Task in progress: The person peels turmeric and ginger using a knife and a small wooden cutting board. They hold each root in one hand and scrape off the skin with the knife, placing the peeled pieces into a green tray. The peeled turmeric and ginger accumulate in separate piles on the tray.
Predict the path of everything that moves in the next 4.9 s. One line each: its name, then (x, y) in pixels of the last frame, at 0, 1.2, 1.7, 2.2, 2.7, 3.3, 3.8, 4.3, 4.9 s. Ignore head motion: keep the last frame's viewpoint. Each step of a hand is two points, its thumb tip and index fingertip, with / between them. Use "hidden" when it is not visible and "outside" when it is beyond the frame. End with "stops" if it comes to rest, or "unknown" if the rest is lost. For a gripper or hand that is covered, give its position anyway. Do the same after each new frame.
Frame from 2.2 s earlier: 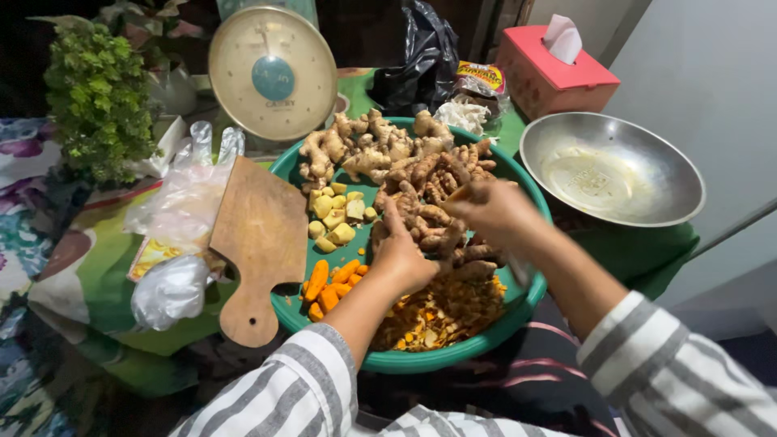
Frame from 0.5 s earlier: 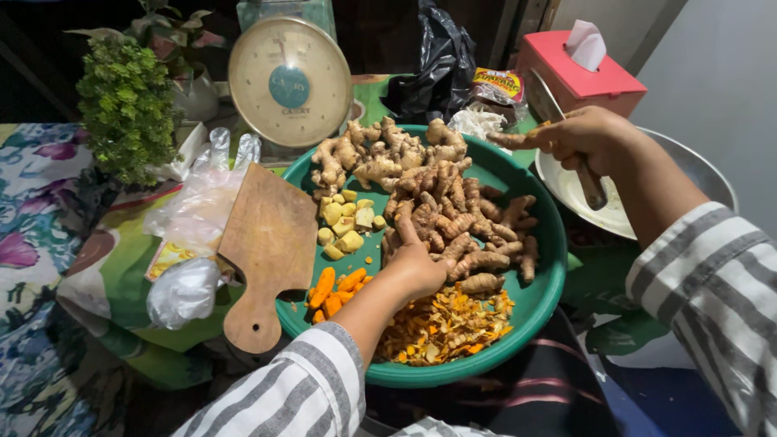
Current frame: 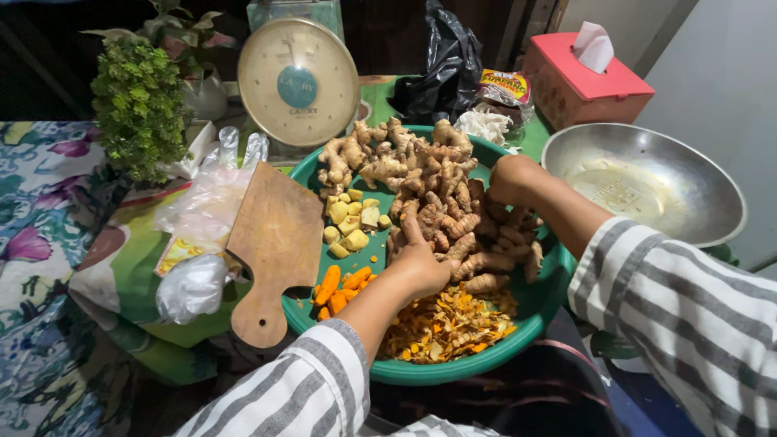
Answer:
small kitchen knife: hidden (532, 161) (581, 185) (583, 204) (584, 219) (501, 249) (578, 216) (481, 289) (505, 294)
small turmeric root: hidden hidden hidden hidden hidden hidden (405, 206) (413, 291) (410, 289)
bunch of unpeeled turmeric roots: (466, 226) (465, 222) (484, 230) (505, 205) (515, 206) (490, 210) (483, 230) stops
left hand: (456, 263)/(403, 200) (472, 282)/(407, 210) (453, 280)/(414, 211) (480, 198)/(469, 176) (476, 157)/(479, 138) (414, 234)/(411, 214) (411, 225)/(415, 206) (421, 288)/(428, 279) (400, 277)/(402, 261)
right hand: (497, 196)/(490, 185) (507, 165)/(505, 173) (527, 191)/(525, 193) (504, 234)/(509, 221) (528, 216)/(527, 181) (496, 278)/(512, 263) (524, 188)/(528, 179) (429, 288)/(423, 285) (505, 268)/(485, 265)

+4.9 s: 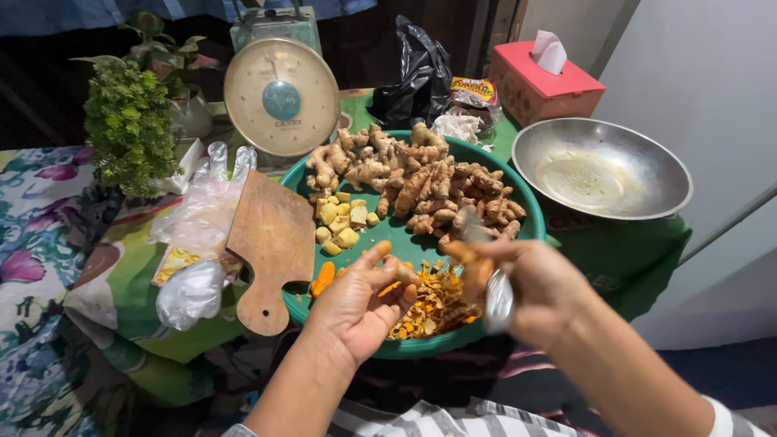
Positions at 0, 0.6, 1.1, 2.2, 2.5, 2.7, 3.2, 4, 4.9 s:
small kitchen knife: (486, 267) (455, 305) (448, 301) (451, 298) (445, 299) (441, 291) (443, 290) (465, 298) (445, 306)
small turmeric root: (401, 272) (405, 262) (404, 258) (409, 263) (405, 258) (408, 265) (407, 263) (413, 263) (391, 257)
left hand: (391, 261)/(392, 248) (401, 273)/(392, 245) (399, 268)/(396, 244) (402, 265)/(403, 248) (396, 267)/(401, 247) (404, 267)/(406, 254) (399, 263)/(404, 250) (409, 269)/(413, 248) (381, 267)/(378, 241)
right hand: (483, 243)/(466, 244) (448, 280)/(429, 256) (435, 296)/(419, 258) (439, 285)/(419, 263) (437, 288)/(418, 264) (429, 284)/(414, 266) (437, 283)/(420, 261) (450, 261)/(435, 254) (427, 292)/(413, 256)

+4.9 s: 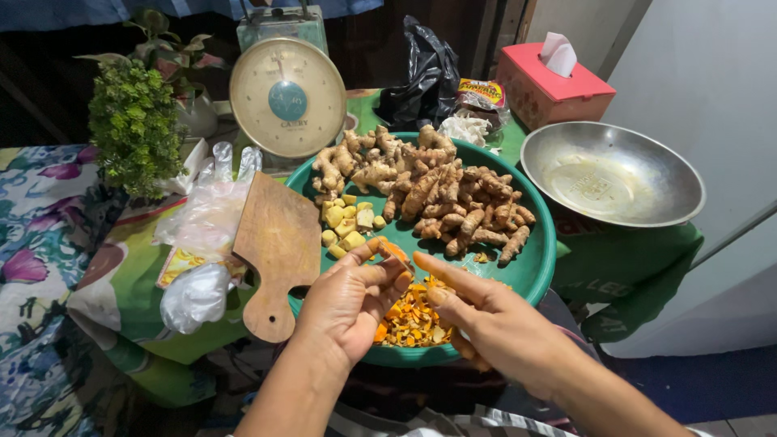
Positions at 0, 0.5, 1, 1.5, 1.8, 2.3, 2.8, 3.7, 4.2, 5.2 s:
small kitchen knife: (452, 310) (442, 296) (446, 291) (446, 293) (452, 296) (465, 302) (465, 298) (440, 298) (444, 292) (455, 304)
small turmeric root: (396, 259) (400, 259) (406, 259) (405, 257) (405, 258) (415, 263) (430, 273) (398, 261) (407, 259) (412, 268)
left hand: (386, 269)/(383, 243) (394, 264)/(391, 246) (402, 259)/(401, 247) (399, 261)/(400, 246) (400, 261)/(400, 247) (409, 266)/(419, 251) (418, 282)/(427, 261) (391, 271)/(392, 253) (400, 267)/(397, 254) (404, 268)/(413, 253)
right hand: (433, 295)/(419, 258) (427, 287)/(410, 255) (434, 279)/(415, 261) (439, 286)/(420, 258) (444, 285)/(421, 255) (449, 278)/(423, 256) (446, 266)/(433, 263) (431, 294)/(412, 256) (433, 285)/(419, 265) (438, 275)/(419, 257)

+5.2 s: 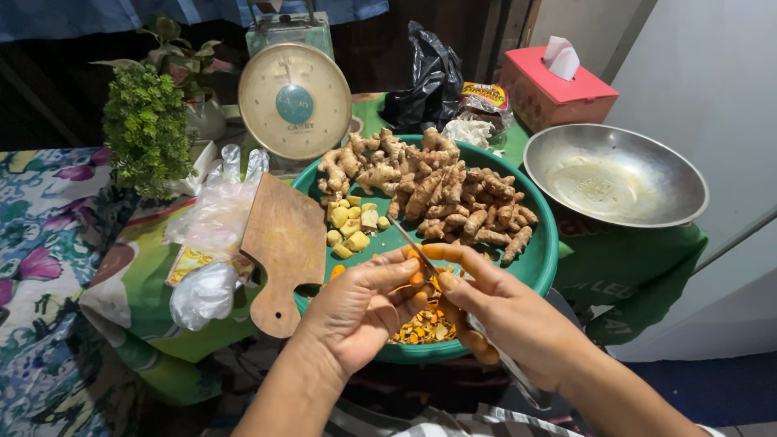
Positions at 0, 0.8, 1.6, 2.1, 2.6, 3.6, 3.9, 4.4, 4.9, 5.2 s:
small kitchen knife: (459, 303) (475, 305) (440, 296) (445, 295) (457, 301) (446, 303) (453, 303) (477, 309) (441, 302) (441, 298)
small turmeric root: (416, 267) (414, 269) (405, 264) (407, 260) (414, 264) (413, 270) (417, 275) (409, 269) (398, 264) (400, 264)
left hand: (408, 267)/(417, 253) (409, 270)/(412, 254) (393, 273)/(400, 254) (403, 275)/(406, 253) (404, 272)/(413, 253) (407, 280)/(416, 264) (409, 276)/(416, 262) (403, 274)/(406, 256) (387, 273)/(395, 261) (389, 270)/(398, 262)
right hand: (442, 275)/(423, 256) (457, 262)/(442, 258) (429, 296)/(414, 265) (434, 286)/(416, 270) (446, 279)/(422, 256) (442, 295)/(423, 270) (441, 288)/(424, 268) (461, 264)/(443, 258) (431, 305)/(413, 265) (430, 304)/(417, 263)

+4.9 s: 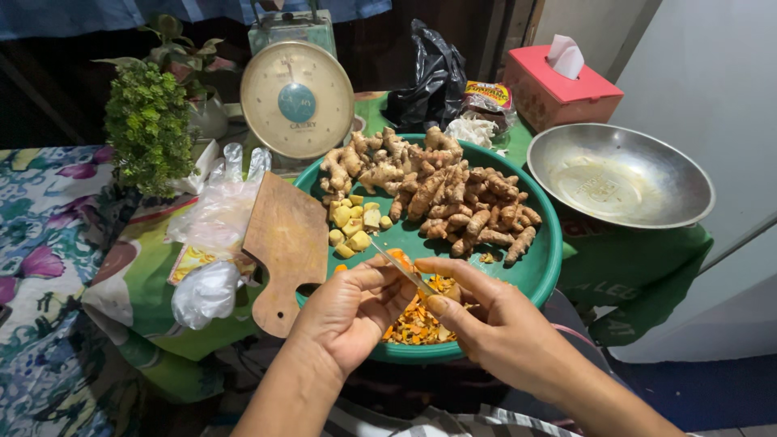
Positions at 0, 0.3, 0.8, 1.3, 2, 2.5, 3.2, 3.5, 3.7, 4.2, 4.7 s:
small kitchen knife: (442, 302) (442, 299) (441, 297) (447, 302) (444, 299) (463, 298) (455, 302) (452, 296) (459, 296) (465, 306) (443, 302)
small turmeric root: (399, 263) (402, 264) (402, 264) (408, 268) (409, 268) (429, 277) (415, 270) (421, 275) (423, 277) (422, 276) (401, 262)
left hand: (388, 272)/(396, 260) (391, 270)/(400, 262) (398, 276)/(406, 262) (403, 274)/(402, 261) (406, 277)/(405, 262) (422, 279)/(426, 262) (403, 275)/(413, 253) (412, 278)/(421, 257) (413, 282)/(419, 263) (409, 274)/(419, 256) (393, 268)/(394, 253)
right hand: (432, 306)/(414, 266) (431, 304)/(418, 263) (430, 296)/(418, 274) (438, 294)/(418, 271) (435, 290)/(421, 278) (449, 271)/(433, 275) (441, 283)/(420, 260) (441, 287)/(425, 260) (443, 279)/(428, 265) (452, 274)/(434, 259) (433, 293)/(413, 266)

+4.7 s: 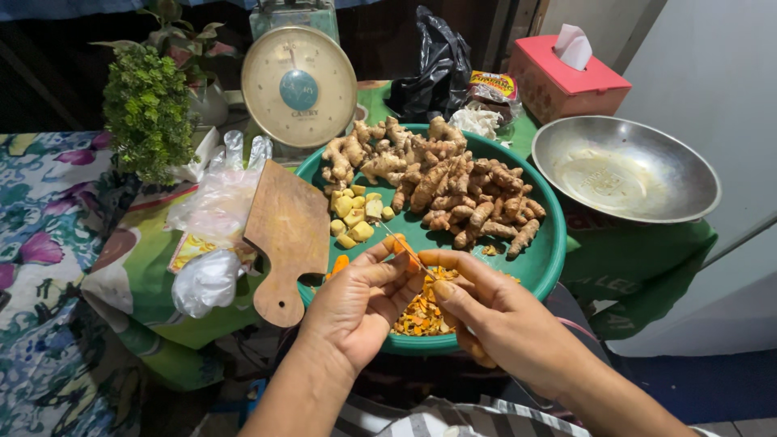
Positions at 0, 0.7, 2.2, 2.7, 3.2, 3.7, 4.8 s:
small kitchen knife: (448, 294) (448, 290) (449, 292) (454, 293) (456, 288) (470, 292) (466, 298)
small turmeric root: (404, 252) (414, 260) (410, 251) (415, 250) (425, 262) (435, 269) (419, 270)
left hand: (397, 259)/(398, 243) (409, 269)/(409, 252) (401, 268)/(401, 241) (406, 260)/(410, 240) (415, 265)/(426, 247) (423, 272)/(435, 257) (412, 273)/(416, 253)
right hand: (438, 284)/(418, 258) (443, 286)/(427, 267) (445, 290)/(420, 261) (443, 288)/(421, 257) (447, 280)/(430, 253) (456, 263)/(443, 257) (451, 274)/(433, 257)

